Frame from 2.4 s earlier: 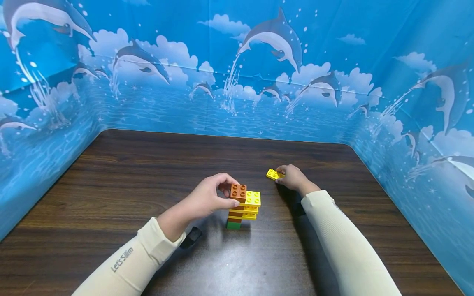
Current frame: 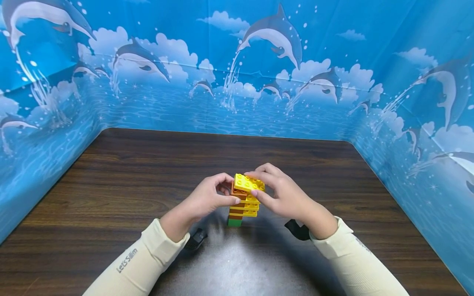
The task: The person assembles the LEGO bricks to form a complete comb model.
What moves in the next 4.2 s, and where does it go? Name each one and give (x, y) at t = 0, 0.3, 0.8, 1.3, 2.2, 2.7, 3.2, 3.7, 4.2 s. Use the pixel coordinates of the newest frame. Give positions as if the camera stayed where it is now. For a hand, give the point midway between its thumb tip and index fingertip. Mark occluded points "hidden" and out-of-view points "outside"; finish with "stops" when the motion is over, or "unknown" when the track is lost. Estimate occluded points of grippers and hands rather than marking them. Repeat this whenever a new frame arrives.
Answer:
right hand: (243, 185) (241, 186) (241, 188) (241, 188) (241, 190) (243, 191) (242, 190) (247, 187) (251, 195)

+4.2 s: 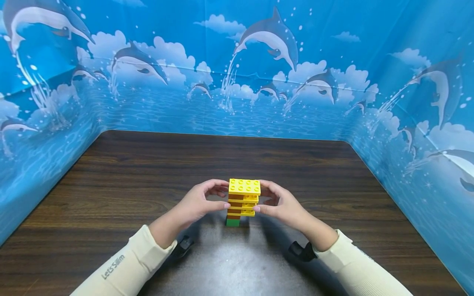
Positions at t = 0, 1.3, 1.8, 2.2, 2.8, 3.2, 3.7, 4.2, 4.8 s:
flat yellow LEGO plate: (244, 187) (244, 186) (242, 173) (242, 166) (242, 159) (241, 159) (240, 160) (240, 162) (240, 165)
green, brown and yellow LEGO comb model: (239, 205) (239, 204) (238, 198) (237, 193) (238, 188) stops
left hand: (224, 195) (227, 203) (224, 196) (223, 190) (224, 184) stops
right hand: (248, 194) (243, 206) (243, 197) (243, 193) (245, 185) stops

